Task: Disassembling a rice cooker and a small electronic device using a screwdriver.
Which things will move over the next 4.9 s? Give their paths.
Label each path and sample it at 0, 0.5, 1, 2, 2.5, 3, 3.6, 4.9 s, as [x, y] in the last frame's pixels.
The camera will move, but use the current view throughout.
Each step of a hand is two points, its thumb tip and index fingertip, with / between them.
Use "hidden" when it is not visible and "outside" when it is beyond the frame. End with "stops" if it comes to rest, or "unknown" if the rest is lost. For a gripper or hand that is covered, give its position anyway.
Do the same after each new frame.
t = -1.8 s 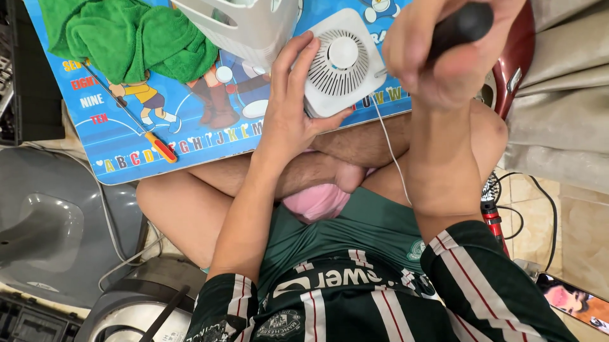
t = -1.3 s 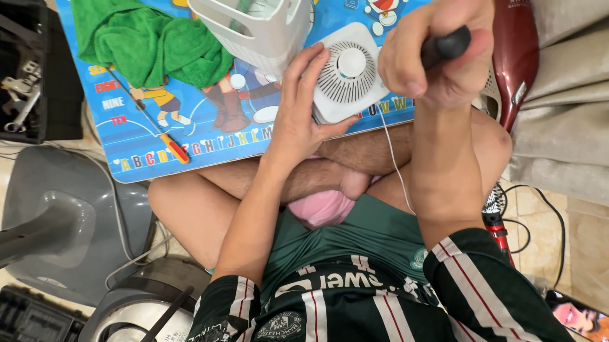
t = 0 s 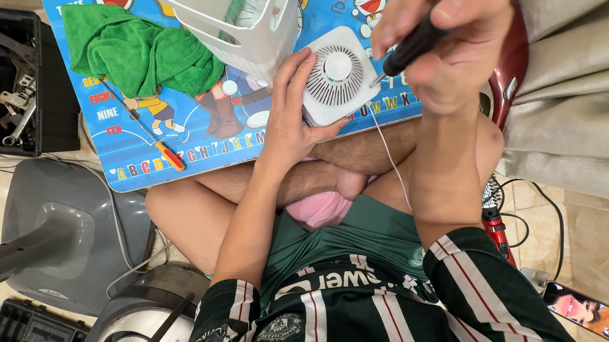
black-handled screwdriver: [411, 48] [414, 49] [415, 50] [422, 52] [420, 39] [416, 45] [463, 28] [380, 37]
white vented device cover: [337, 74] [338, 73] [337, 72] [337, 71] [338, 71] [340, 71] [367, 55] [335, 73]
left hand: [350, 115]/[313, 58] [350, 114]/[313, 57] [350, 114]/[313, 56] [350, 114]/[313, 56] [350, 114]/[314, 57] [351, 114]/[314, 57] [377, 80]/[385, 58] [216, 97]/[216, 117]
right hand: [419, 70]/[447, 20] [419, 69]/[447, 10] [419, 46]/[448, 8] [419, 68]/[467, 6] [433, 52]/outside [397, 60]/[448, 7] [467, 43]/outside [395, 51]/[470, 0]

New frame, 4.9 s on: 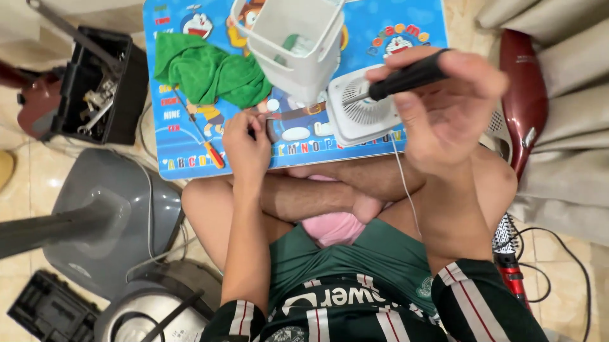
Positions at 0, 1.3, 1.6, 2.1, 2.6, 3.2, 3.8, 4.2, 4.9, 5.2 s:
black-handled screwdriver: [400, 82] [447, 89] [406, 89] [394, 90] [400, 90] [398, 93] [393, 95] [385, 100] [399, 94] [399, 90]
white vented device cover: [364, 103] [389, 117] [387, 120] [370, 120] [374, 118] [376, 117] [376, 115] [377, 116] [382, 111] [385, 111]
white device base with cord: [360, 119] [381, 132] [380, 133] [363, 132] [369, 131] [370, 130] [371, 126] [373, 126] [377, 124] [379, 123]
left hand: [261, 115]/[258, 131] [361, 123]/[366, 97] [359, 131]/[362, 99] [360, 138]/[366, 98] [373, 139]/[374, 103] [373, 139]/[376, 108] [370, 134]/[376, 103] stops
right hand: [410, 93]/[461, 65] [447, 97]/[508, 68] [396, 97]/[437, 66] [391, 98]/[428, 69] [395, 98]/[431, 72] [380, 102]/[428, 74] [393, 95]/[419, 70] [395, 106]/[404, 76] [390, 95]/[431, 70] [406, 94]/[430, 61]

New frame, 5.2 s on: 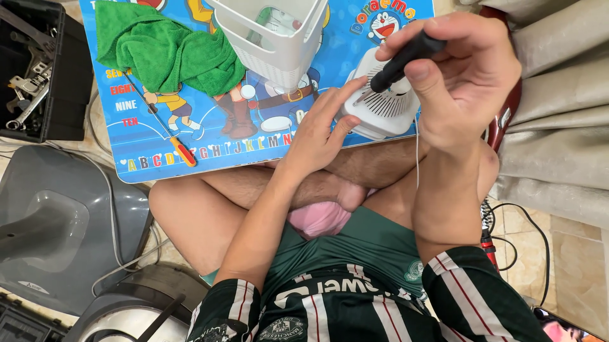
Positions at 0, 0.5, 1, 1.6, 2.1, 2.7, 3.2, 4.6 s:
black-handled screwdriver: [397, 66] [394, 67] [389, 74] [383, 79] [392, 76] [382, 87] [383, 85] [395, 63]
right hand: [406, 71]/[434, 30] [401, 79]/[429, 29] [393, 89]/[417, 44] [372, 103]/[409, 51] [383, 92]/[417, 52] [372, 98]/[402, 70] [381, 88]/[407, 63] [409, 67]/[428, 27]

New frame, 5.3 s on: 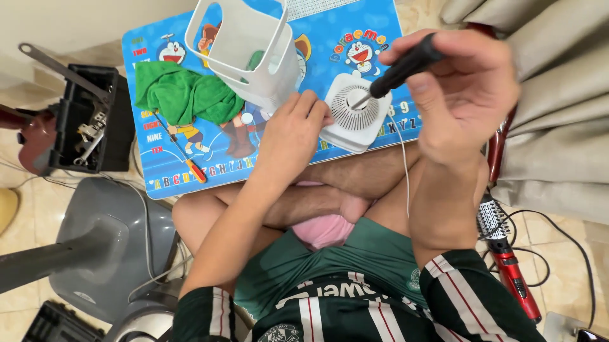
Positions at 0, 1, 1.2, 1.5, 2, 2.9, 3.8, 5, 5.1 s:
black-handled screwdriver: [398, 73] [423, 81] [369, 93] [363, 96] [475, 44] [430, 38] [410, 47] [424, 74] [446, 65]
white vented device cover: [356, 106] [356, 106] [356, 106] [349, 109] [401, 56] [377, 44] [358, 51] stops
black square fan: hidden hidden hidden hidden [344, 116] [344, 116] [344, 116] [388, 80] [405, 74]
left hand: [329, 111]/[317, 118] [260, 138]/[258, 133] [328, 147]/[308, 117] [326, 135]/[320, 108] [325, 137]/[318, 110] [322, 139]/[315, 114] stops
right hand: [425, 73]/[452, 43] [361, 99]/[389, 84] [334, 120]/[347, 91] [341, 108]/[346, 88] [442, 19]/[449, 15] [391, 32]/[407, 33] [382, 42]/[392, 47] [389, 103]/[412, 52] [404, 91]/[429, 42]

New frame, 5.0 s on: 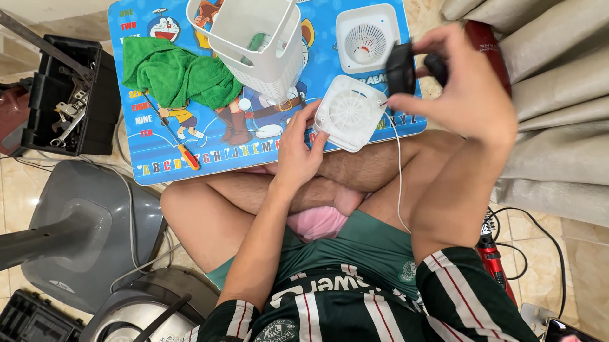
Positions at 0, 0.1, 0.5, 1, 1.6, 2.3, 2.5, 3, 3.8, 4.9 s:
black-handled screwdriver: [436, 68] [457, 61] [468, 58] hidden hidden hidden [381, 100] [381, 115] [382, 136] [382, 128]
white device base with cord: [349, 114] [351, 114] [349, 114] [344, 128] [343, 130] [344, 136] [346, 134] [335, 117] [343, 106] [350, 106]
black square fan: [401, 72] [418, 67] [428, 69] [351, 94] [351, 100] [351, 103] [349, 98] hidden hidden hidden
left hand: [326, 129]/[319, 104] [326, 129]/[319, 104] [326, 128]/[319, 103] [326, 129]/[318, 103] [327, 128]/[321, 104] [329, 127]/[313, 99] [307, 115]/[303, 96] [331, 124]/[301, 87] [353, 154]/[374, 103] [357, 151]/[369, 113]
right hand: [398, 96]/[426, 44] [413, 85]/[443, 35] [435, 88]/[438, 38] [336, 125]/[341, 84] [338, 126]/[351, 76] [359, 164]/[357, 96] [352, 118]/[356, 93] [348, 108]/[347, 105] [372, 149]/[396, 153] [376, 140]/[387, 148]

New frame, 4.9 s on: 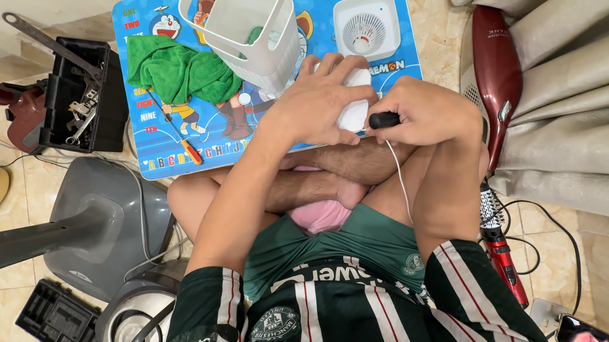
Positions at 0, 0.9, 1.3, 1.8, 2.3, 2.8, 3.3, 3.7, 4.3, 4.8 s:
black-handled screwdriver: [381, 122] [383, 121] [393, 118] [398, 118] [401, 134] [396, 139] [393, 141] [384, 145] [400, 141] [402, 142]
left hand: [357, 145]/[368, 106] [365, 141]/[373, 105] [373, 137]/[378, 106] [377, 136]/[390, 107] [375, 136]/[384, 104] [371, 134]/[378, 111] [374, 130]/[382, 110] [374, 127]/[385, 108] [373, 134]/[387, 114] [370, 130]/[386, 116]
right hand: [375, 134]/[387, 142] [379, 131]/[410, 126] [385, 128]/[410, 131] [393, 132]/[405, 139] [381, 128]/[376, 133] [382, 126]/[378, 132] [383, 124]/[378, 130] [381, 126]/[381, 128] [389, 120]/[387, 122] [390, 122]/[387, 126]

